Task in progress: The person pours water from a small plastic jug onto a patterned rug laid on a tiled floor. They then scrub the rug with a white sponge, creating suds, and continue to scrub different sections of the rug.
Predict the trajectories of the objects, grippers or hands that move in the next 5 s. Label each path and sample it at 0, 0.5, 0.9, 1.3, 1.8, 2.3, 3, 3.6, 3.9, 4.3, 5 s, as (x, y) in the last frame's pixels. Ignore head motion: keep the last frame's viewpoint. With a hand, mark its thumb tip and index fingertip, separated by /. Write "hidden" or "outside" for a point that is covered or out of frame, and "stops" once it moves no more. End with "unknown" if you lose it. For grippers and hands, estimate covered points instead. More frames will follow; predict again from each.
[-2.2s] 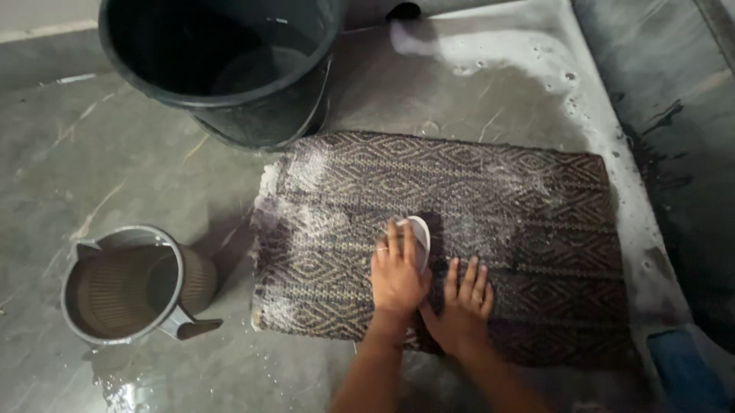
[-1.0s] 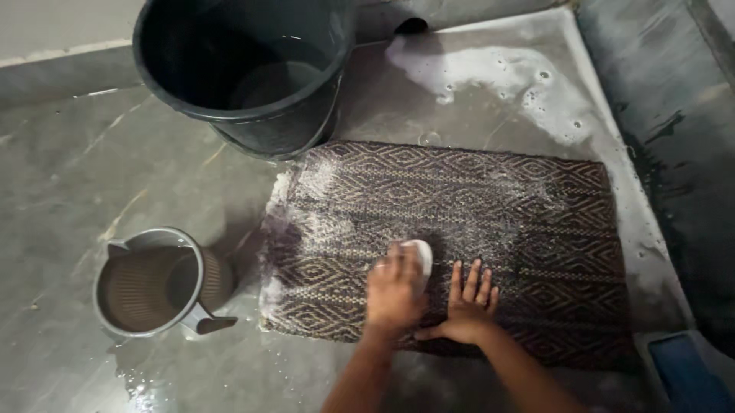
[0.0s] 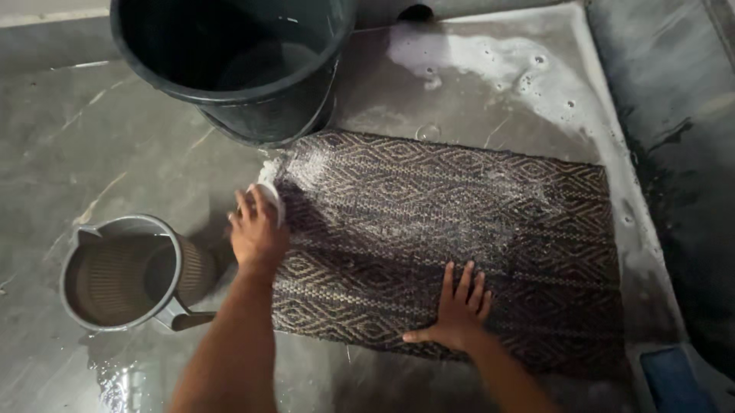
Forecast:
white oval scrub brush: (266, 208) (299, 214) (371, 260) (323, 260) (275, 264) (287, 277) (271, 261) (298, 247) (320, 280) (284, 281) (322, 287)
left hand: (295, 222)/(270, 185) (316, 230)/(298, 198) (361, 268)/(351, 233) (334, 274)/(317, 244) (300, 281)/(271, 247) (306, 299)/(284, 258) (288, 282)/(266, 243) (310, 263)/(291, 233) (324, 301)/(316, 267) (297, 295)/(279, 261) (305, 297)/(289, 267)

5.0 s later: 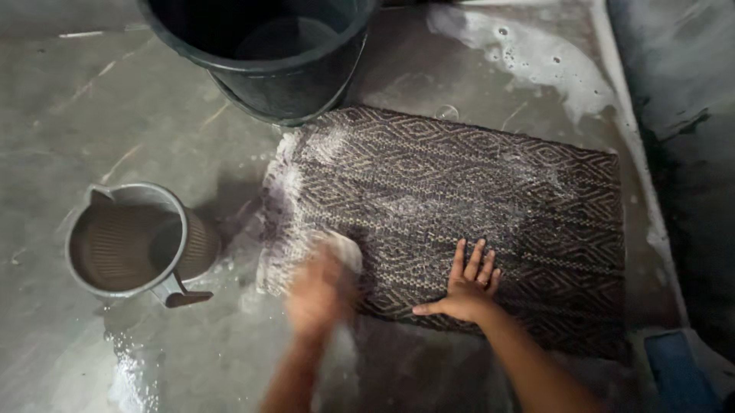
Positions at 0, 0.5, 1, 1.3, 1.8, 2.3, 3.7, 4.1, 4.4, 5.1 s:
white oval scrub brush: (340, 259) (391, 278) (410, 254) (331, 245) (422, 228) (354, 205) (400, 178) (323, 158) (415, 152) (415, 135)
brown diamond-patterned rug: (448, 226) (444, 223) (447, 222) (443, 216) (440, 216) (443, 212) (445, 233) (442, 230) (442, 228) (439, 235)
left hand: (323, 268)/(308, 237) (366, 281)/(367, 254) (405, 269)/(395, 239) (348, 265)/(323, 231) (417, 242)/(423, 209) (372, 227)/(348, 184) (400, 193)/(381, 172) (344, 165)/(321, 138) (417, 182)/(401, 138) (417, 156)/(400, 122)
right hand: (413, 311)/(464, 240) (412, 307)/(463, 238) (434, 300)/(466, 237) (471, 307)/(512, 234) (467, 309)/(513, 234) (467, 292)/(514, 231) (463, 237)/(477, 209) (462, 233)/(473, 206) (460, 234)/(471, 207) (458, 239)/(468, 211)

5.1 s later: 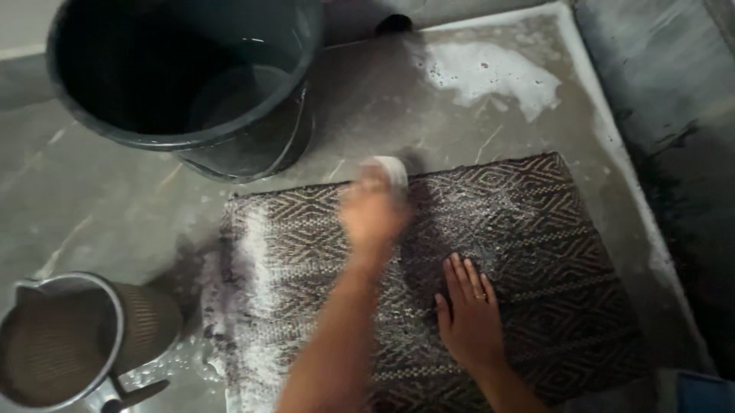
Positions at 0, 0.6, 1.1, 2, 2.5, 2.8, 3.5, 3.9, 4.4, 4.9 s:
white oval scrub brush: (386, 182) (261, 203) (282, 201) (220, 215) (263, 221) (248, 216) (359, 258) (359, 258) (349, 263) (328, 236)
brown diamond-patterned rug: (419, 291) (423, 290) (417, 293) (409, 294) (414, 299) (420, 297) (407, 301) (402, 303) (403, 314) (399, 310)
left hand: (389, 206)/(366, 171) (279, 205)/(251, 186) (301, 204)/(271, 183) (254, 224)/(207, 196) (290, 228)/(251, 200) (271, 232)/(230, 201) (312, 281)/(294, 255) (319, 295)/(297, 266) (306, 271)/(292, 247) (323, 268)/(305, 237)
right hand: (440, 295)/(449, 262) (438, 296)/(446, 261) (435, 297)/(443, 262) (434, 295)/(441, 261) (434, 298)/(440, 263) (433, 300)/(439, 264) (431, 304)/(438, 266) (423, 309)/(439, 270) (322, 287)/(353, 229) (316, 262)/(315, 219)

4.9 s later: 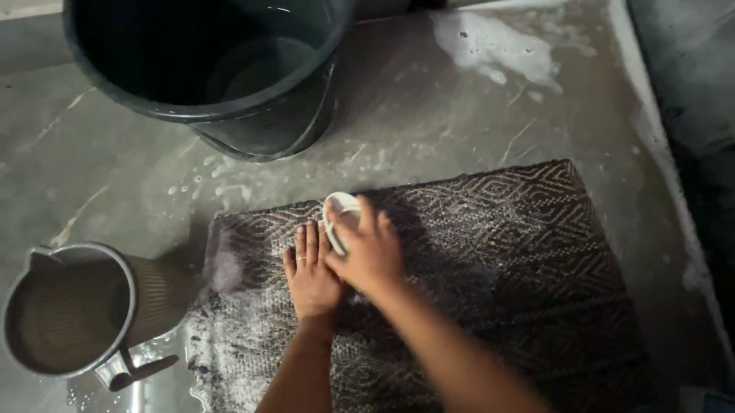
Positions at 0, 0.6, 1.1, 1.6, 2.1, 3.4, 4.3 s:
white oval scrub brush: (343, 224) (398, 221) (568, 174) (593, 184) (489, 220) (612, 209) (435, 188)
right hand: (330, 251)/(331, 206) (392, 248)/(401, 199) (519, 202)/(545, 165) (554, 182)/(573, 146) (477, 262)/(496, 217) (567, 217)/(586, 189) (411, 213)/(414, 197)

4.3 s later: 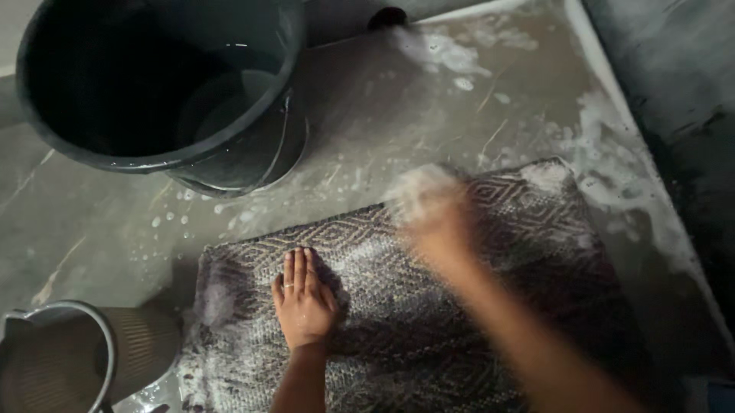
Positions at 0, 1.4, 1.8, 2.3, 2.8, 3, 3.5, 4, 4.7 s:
white oval scrub brush: (421, 198) (378, 302) (540, 243) (603, 229) (534, 229) (553, 212) (616, 182) (501, 248) (552, 187)
right hand: (399, 227)/(400, 211) (395, 311)/(394, 285) (508, 265)/(525, 239) (572, 247)/(593, 210) (511, 245)/(521, 218) (516, 236)/(530, 202) (553, 197)/(577, 171) (485, 279)/(487, 246) (514, 205)/(531, 179)

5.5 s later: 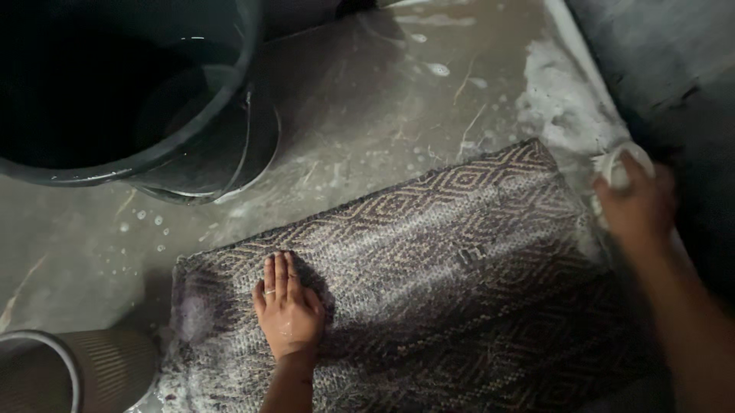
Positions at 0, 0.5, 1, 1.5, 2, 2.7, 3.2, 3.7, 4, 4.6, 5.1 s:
white oval scrub brush: (622, 179) (498, 243) (469, 211) (480, 206) (543, 221) (582, 217) (558, 246) (489, 284) (483, 285) (489, 285) (576, 249)
brown diamond-patterned rug: (393, 307) (380, 304) (362, 279) stops
left hand: (302, 287)/(285, 253) (298, 277)/(277, 242) (300, 263)/(282, 233) (336, 325)/(313, 293) (332, 332)/(312, 295) stops
right hand: (588, 191)/(617, 165) (481, 263)/(483, 228) (447, 231)/(455, 193) (448, 230)/(461, 198) (505, 240)/(513, 218) (543, 233)/(554, 204) (520, 271)/(531, 239) (510, 299)/(520, 260) (461, 315)/(473, 278) (456, 309)/(470, 270) (530, 271)/(556, 238)

